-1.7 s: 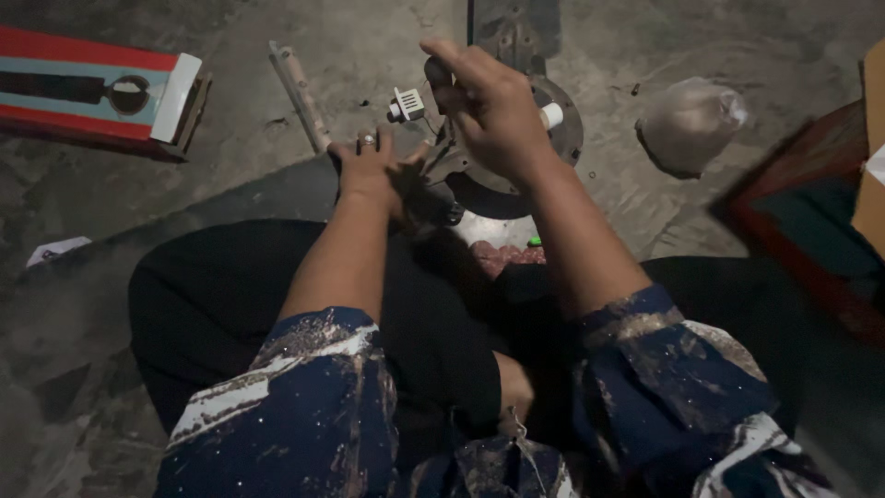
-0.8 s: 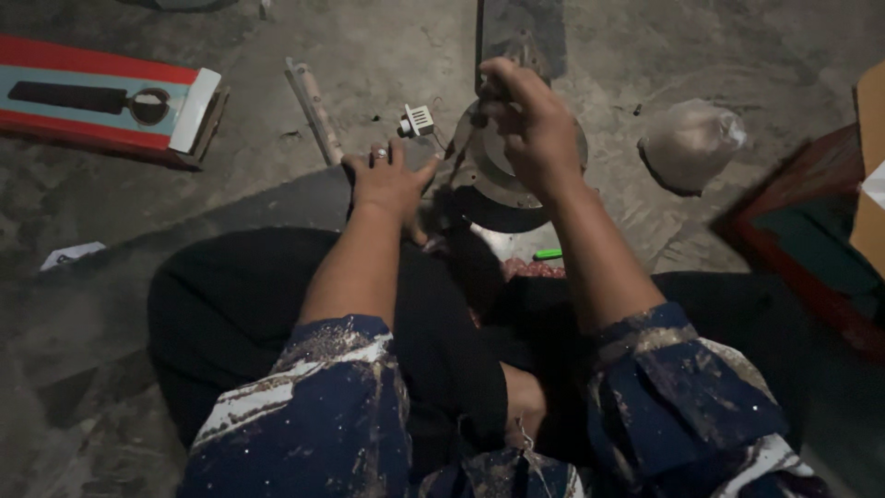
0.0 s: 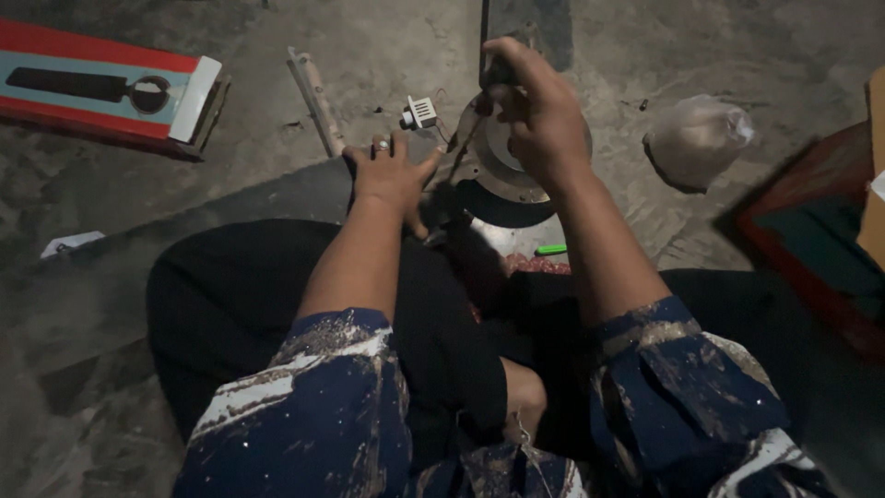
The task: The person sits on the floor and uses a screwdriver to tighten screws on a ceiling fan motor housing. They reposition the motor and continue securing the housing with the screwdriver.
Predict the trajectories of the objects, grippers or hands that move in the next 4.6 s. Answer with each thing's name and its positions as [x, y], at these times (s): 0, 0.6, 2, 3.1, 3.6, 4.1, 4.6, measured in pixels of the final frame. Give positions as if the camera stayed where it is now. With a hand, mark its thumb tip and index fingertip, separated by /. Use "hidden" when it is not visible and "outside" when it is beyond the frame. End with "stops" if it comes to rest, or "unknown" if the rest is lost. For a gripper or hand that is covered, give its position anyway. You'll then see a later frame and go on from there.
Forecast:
black-handled screwdriver: [483, 105] [486, 103] [481, 93] [484, 95] [493, 85] [490, 97] [486, 93]
left hand: [420, 240]/[440, 148] [421, 241]/[442, 152] [421, 239]/[441, 147] [422, 241]/[437, 157] [422, 245]/[441, 152] [422, 242]/[441, 152] [414, 234]/[427, 160]
right hand: [496, 90]/[489, 49] [502, 90]/[494, 47] [482, 80]/[481, 25] [499, 72]/[473, 19] [513, 55]/[502, 11] [508, 76]/[496, 35] [511, 81]/[484, 35]

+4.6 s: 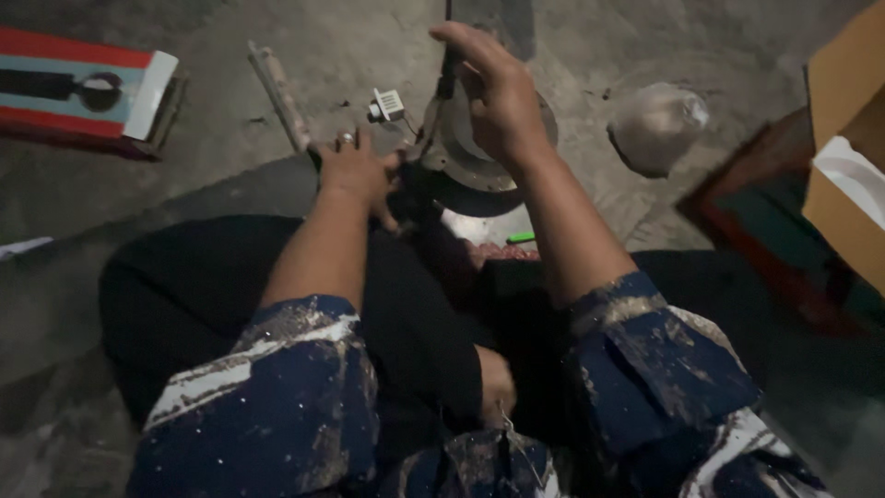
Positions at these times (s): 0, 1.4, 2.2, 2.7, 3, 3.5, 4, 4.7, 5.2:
black-handled screwdriver: [445, 87] [446, 84] [438, 84] [450, 83] [444, 88] [442, 82] [439, 86] [442, 84] [451, 107]
left hand: [387, 232]/[397, 158] [392, 227]/[381, 176] [397, 238]/[383, 177] [400, 238]/[408, 153] [397, 238]/[408, 151] [396, 234]/[383, 168] [394, 235]/[407, 148] [396, 236]/[405, 153] [391, 229]/[405, 139]
right hand: [470, 75]/[439, 30] [467, 57]/[431, 10] [436, 59]/[431, 15] [438, 63]/[446, 18] [447, 77]/[434, 26] [426, 57]/[436, 6] [425, 63]/[437, 20] [426, 60]/[434, 17] [451, 97]/[450, 45]

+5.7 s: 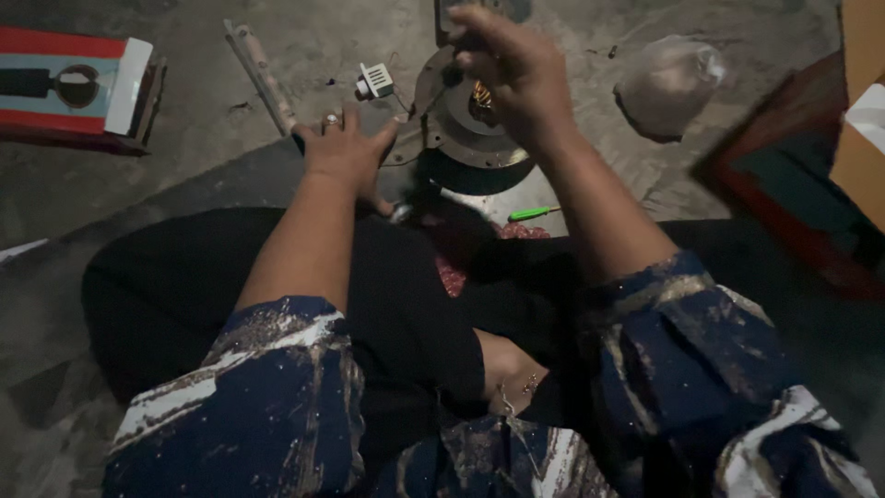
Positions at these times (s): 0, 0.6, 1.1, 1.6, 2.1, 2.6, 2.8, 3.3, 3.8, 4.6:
black-handled screwdriver: [451, 75] [430, 79] [430, 70] [418, 60] [426, 57] [414, 68] [412, 84] [420, 75] [425, 65] [434, 62]
right hand: [459, 58]/[448, 13] [451, 66]/[426, 23] [439, 48]/[438, 29] [412, 32]/[418, 33] [434, 34]/[430, 30] [415, 51]/[406, 39] [403, 64]/[403, 53] [435, 55]/[419, 41] [433, 42]/[427, 36] [450, 37]/[443, 35]

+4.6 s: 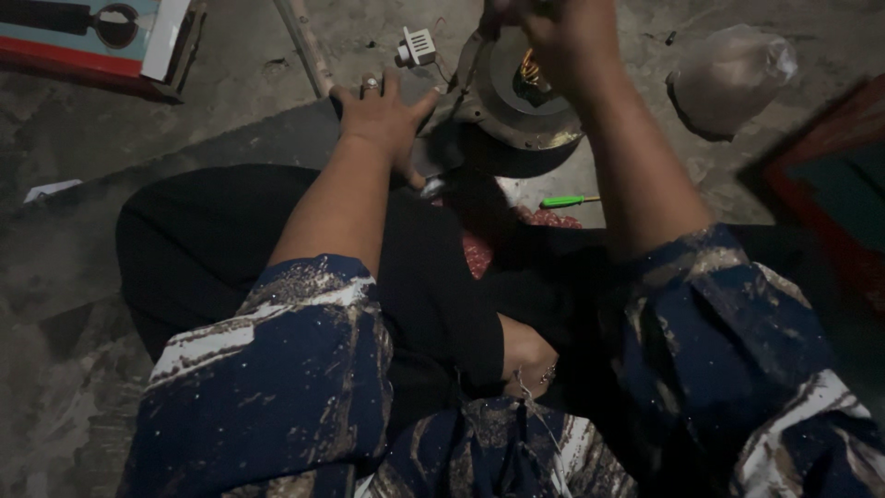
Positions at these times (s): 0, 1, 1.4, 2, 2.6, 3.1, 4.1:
black-handled screwdriver: [488, 29] [483, 29] [476, 34] [481, 24] [494, 13] [470, 32] [504, 15]
left hand: [418, 192]/[437, 90] [418, 194]/[436, 93] [414, 186]/[432, 84] [411, 192]/[434, 99] [413, 200]/[432, 100] [412, 198]/[410, 114] [422, 200]/[437, 98]
right hand: [509, 3]/[501, 0] [507, 16]/[496, 5] [486, 9]/[492, 20] [494, 18]/outside [500, 13]/outside [481, 18]/outside [495, 9]/outside

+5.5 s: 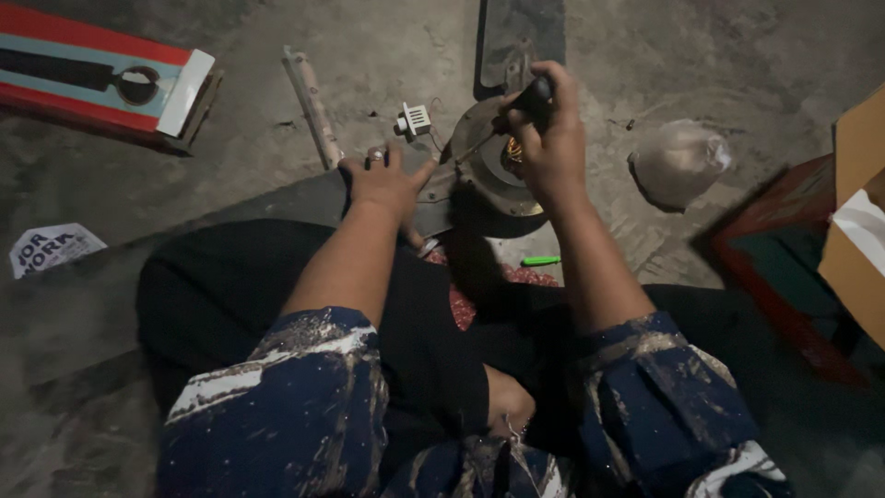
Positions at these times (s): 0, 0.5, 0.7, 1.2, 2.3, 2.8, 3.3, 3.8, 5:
black-handled screwdriver: [503, 120] [511, 117] [507, 119] [505, 120] [509, 117] [481, 118] [495, 100] [566, 139] [548, 134]
right hand: [515, 112]/[536, 67] [523, 106]/[544, 62] [516, 111]/[538, 65] [516, 110]/[540, 63] [519, 106]/[544, 61] [484, 116]/[495, 64] [480, 87]/[524, 51] [571, 138]/[597, 125] [561, 133]/[584, 111]

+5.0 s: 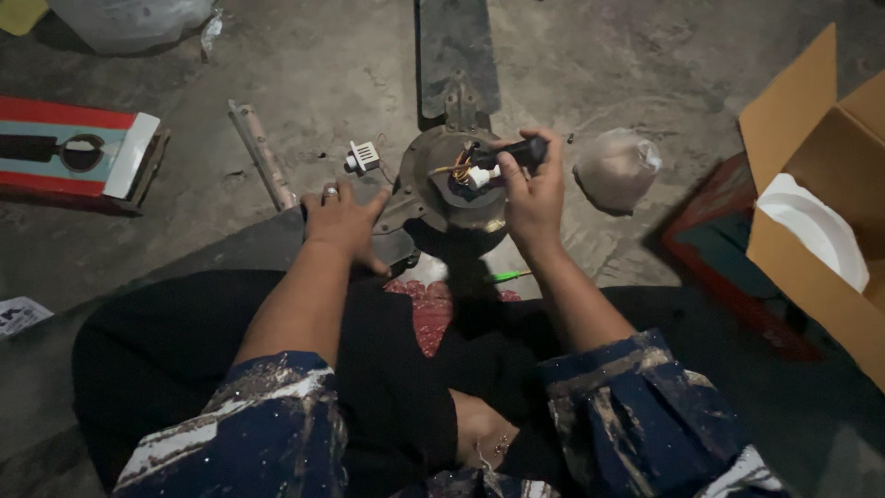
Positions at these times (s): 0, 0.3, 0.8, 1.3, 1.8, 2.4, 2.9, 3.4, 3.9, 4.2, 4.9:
black-handled screwdriver: [492, 158] [490, 159] [488, 160] [487, 153] [465, 170] [451, 176] [444, 171] [443, 172] [441, 171] [440, 157] [430, 153]
right hand: [503, 156]/[522, 133] [501, 156]/[520, 131] [496, 156]/[519, 122] [503, 152]/[521, 121] [475, 169]/[490, 147] [447, 175]/[477, 153] [434, 169]/[467, 145] [435, 168]/[468, 145] [430, 167]/[464, 140] [435, 150]/[454, 99] [435, 151]/[438, 106]

